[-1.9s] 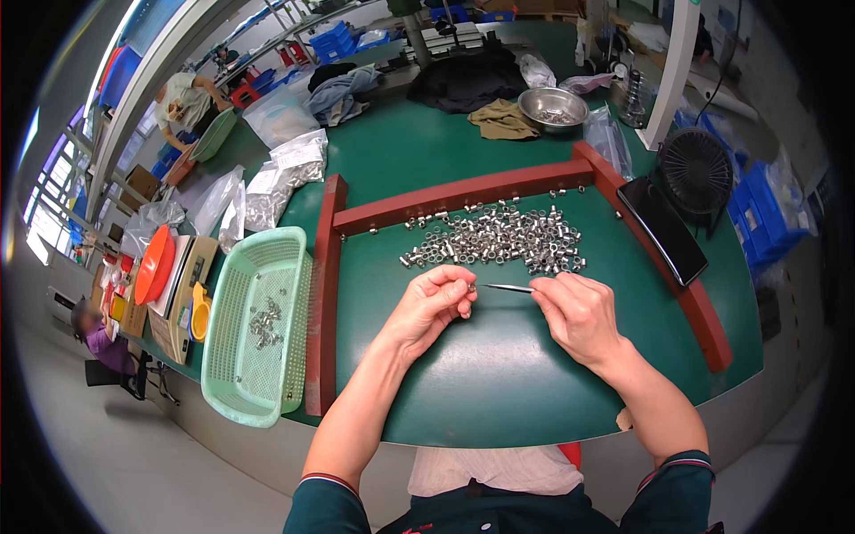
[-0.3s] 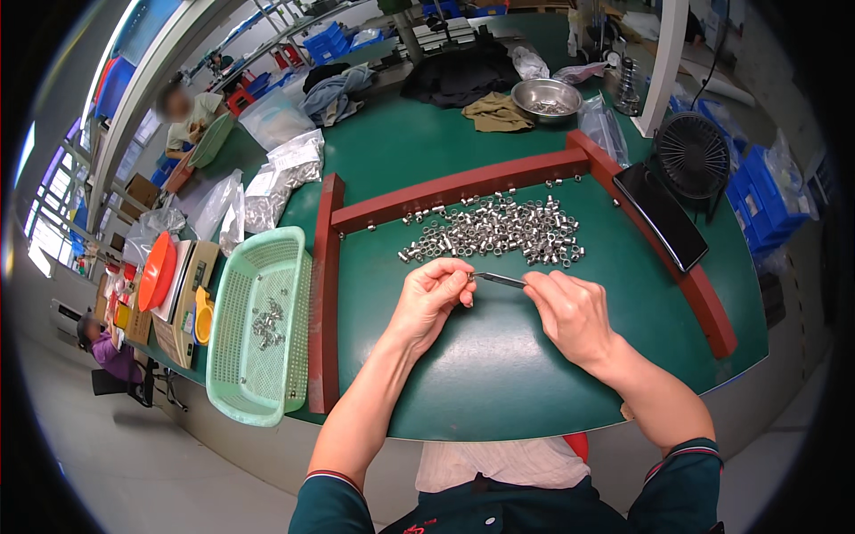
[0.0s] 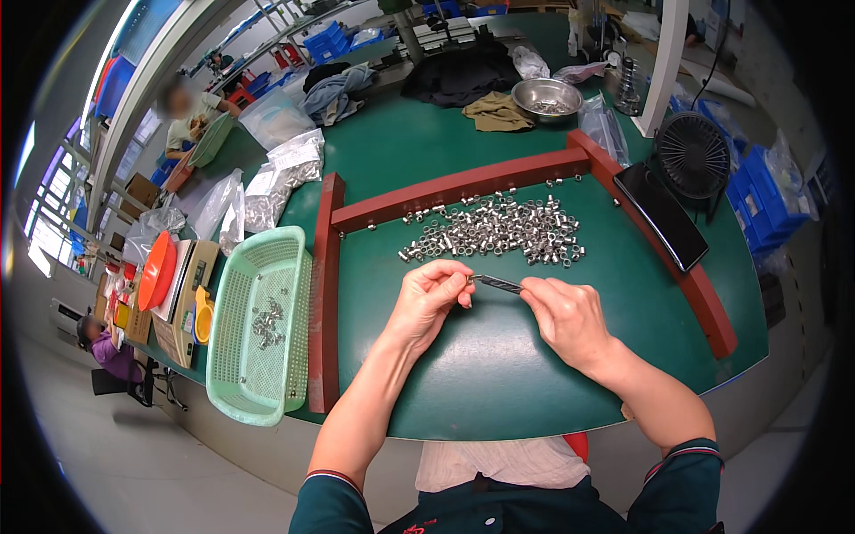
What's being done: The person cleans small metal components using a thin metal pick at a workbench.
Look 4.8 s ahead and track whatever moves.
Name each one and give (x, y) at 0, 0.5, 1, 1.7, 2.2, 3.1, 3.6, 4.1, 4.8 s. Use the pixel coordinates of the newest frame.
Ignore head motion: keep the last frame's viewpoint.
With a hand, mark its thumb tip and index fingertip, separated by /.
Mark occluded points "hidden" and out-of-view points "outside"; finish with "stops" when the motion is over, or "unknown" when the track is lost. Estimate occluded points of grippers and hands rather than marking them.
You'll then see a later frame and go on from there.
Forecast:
thin flat metal pick: (504, 284) (504, 314) (512, 279) (512, 281) (508, 286) (509, 280) (498, 309) (519, 270) (507, 283)
left hand: (462, 274)/(470, 272) (468, 273)/(468, 265) (456, 265)/(462, 256) (467, 271)/(474, 283) (471, 283)/(474, 286) (463, 275)/(471, 278) (462, 274)/(466, 271) (457, 270)/(460, 256) (469, 279)/(465, 263)
right hand: (525, 295)/(528, 287) (512, 310)/(497, 334) (529, 290)/(523, 301) (538, 290)/(539, 277) (534, 295)/(534, 284) (531, 291)/(532, 278) (510, 314)/(499, 336) (540, 282)/(537, 271) (535, 294)/(532, 280)

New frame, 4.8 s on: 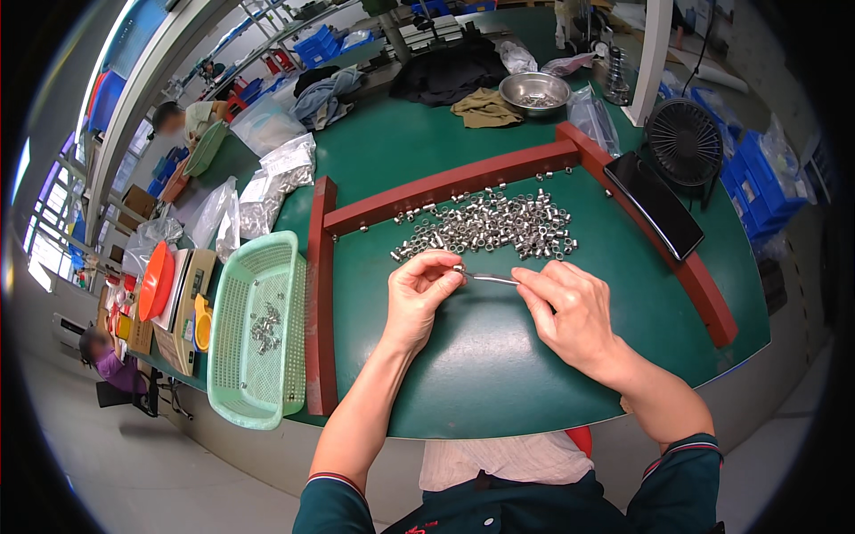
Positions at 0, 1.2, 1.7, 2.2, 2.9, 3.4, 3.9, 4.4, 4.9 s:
thin flat metal pick: (498, 279) (509, 263) (509, 264) (496, 278) (499, 270) (501, 277) (515, 260) (499, 279) (506, 268)
left hand: (460, 277)/(455, 261) (443, 262)/(454, 259) (444, 263)/(453, 258) (458, 273)/(455, 260) (450, 268)/(459, 277) (446, 258)/(460, 282) (454, 262)/(461, 294) stops
right hand: (527, 290)/(522, 275) (531, 277)/(527, 257) (532, 275)/(530, 257) (522, 290)/(520, 274) (532, 280)/(523, 260) (525, 286)/(524, 271) (538, 270)/(538, 258) (525, 286)/(526, 276) (531, 278)/(532, 268)

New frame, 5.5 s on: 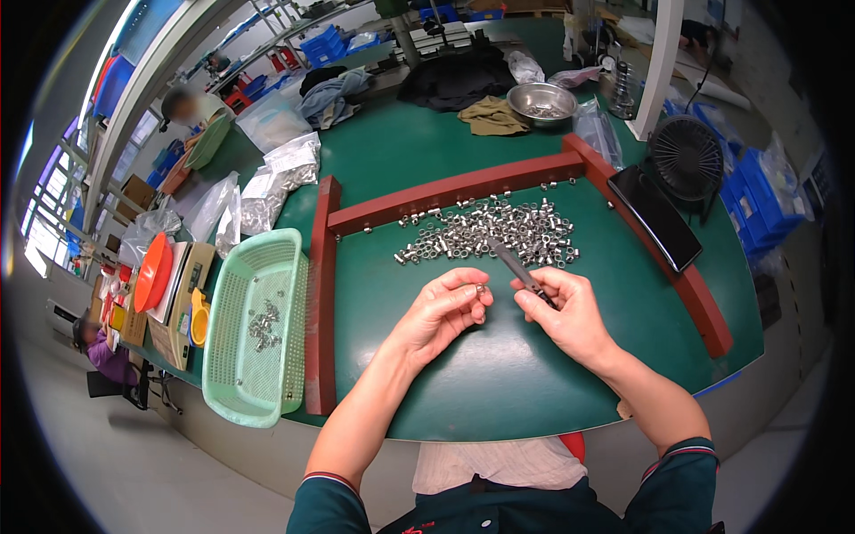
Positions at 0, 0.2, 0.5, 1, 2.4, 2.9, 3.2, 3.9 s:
thin flat metal pick: (520, 271) (518, 274) (519, 271) (519, 268) (508, 281) (509, 281) (505, 284) (508, 273)
small metal ring: (480, 288) (480, 287) (479, 288) (479, 285) (472, 277) (463, 274) stops
left hand: (474, 287)/(483, 278) (473, 283)/(480, 277) (472, 280)/(484, 278) (471, 280)/(487, 276) (465, 277)/(470, 273) (457, 271)/(465, 274) (460, 274)/(467, 274) (449, 269)/(463, 275)
right hand: (518, 294)/(516, 285) (515, 300)/(511, 291) (518, 297)/(515, 290) (518, 294)/(514, 288) (528, 292)/(536, 280) (529, 291)/(535, 279) (525, 294)/(534, 283) (529, 287)/(538, 271)

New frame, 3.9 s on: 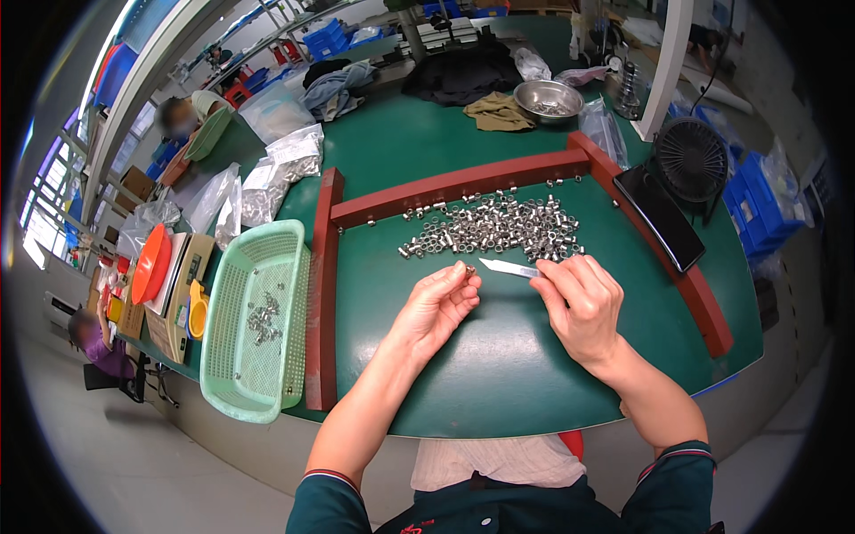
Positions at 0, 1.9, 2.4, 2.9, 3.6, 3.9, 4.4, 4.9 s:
thin flat metal pick: (516, 268) (526, 260) (527, 261) (519, 271) (531, 254) (533, 248) (526, 254) (526, 254)
left hand: (456, 263)/(469, 270) (469, 270)/(479, 275) (468, 269)/(477, 272) (468, 269)/(477, 275) (469, 267)/(471, 269) (424, 257)/(422, 246) (438, 315)/(437, 305) (410, 330)/(412, 324)
right hand: (536, 283)/(545, 267) (548, 270)/(554, 264) (551, 268)/(555, 263) (540, 277)/(546, 277) (549, 263)/(557, 263) (552, 257)/(560, 256) (550, 261)/(558, 261) (548, 261)/(554, 262)

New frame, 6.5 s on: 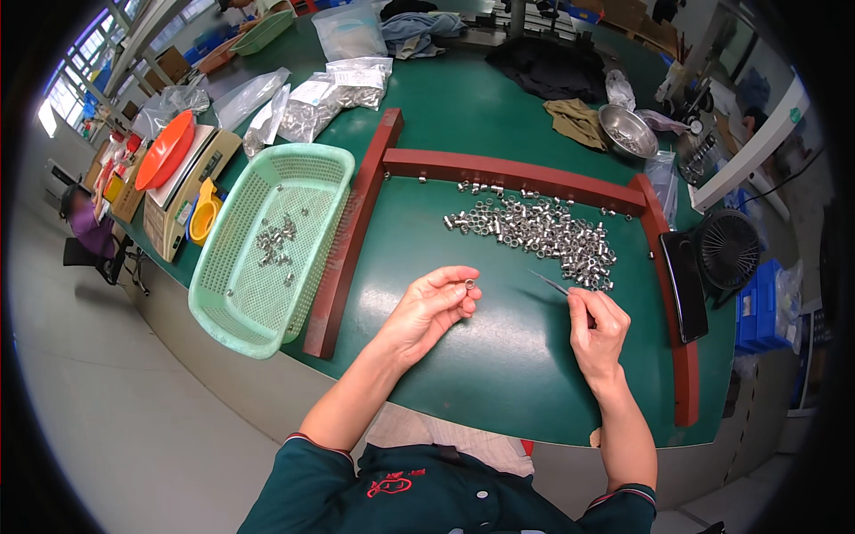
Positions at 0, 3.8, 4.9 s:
thin flat metal pick: (554, 284) hidden (512, 308)
left hand: (463, 287)/(474, 275) (447, 268)/(468, 286) (470, 284)/(479, 309)

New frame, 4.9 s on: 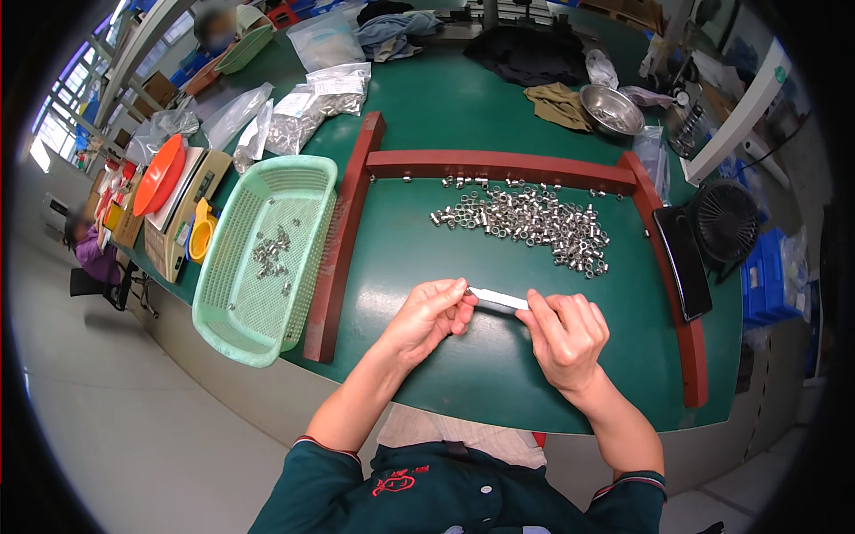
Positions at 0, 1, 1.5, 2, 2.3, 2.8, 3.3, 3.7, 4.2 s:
thin flat metal pick: (504, 299) (521, 284) (527, 281) (526, 281) (581, 244) (639, 241) (629, 232) (615, 226) (558, 254)
left hand: (460, 278)/(472, 302) (454, 289)/(465, 289) (450, 282)/(463, 278) (446, 277)/(460, 280) (427, 294)/(427, 285) (285, 281)/(276, 271) (546, 263)/(544, 255) (548, 260)/(544, 249) (481, 255)/(482, 247)
right hand: (525, 311)/(536, 295) (539, 297)/(552, 284) (543, 294)/(555, 282) (542, 294)/(554, 283) (593, 262)/(604, 253) (651, 244)/(620, 248) (642, 240)/(611, 250) (631, 237)/(602, 247) (580, 266)/(580, 263)

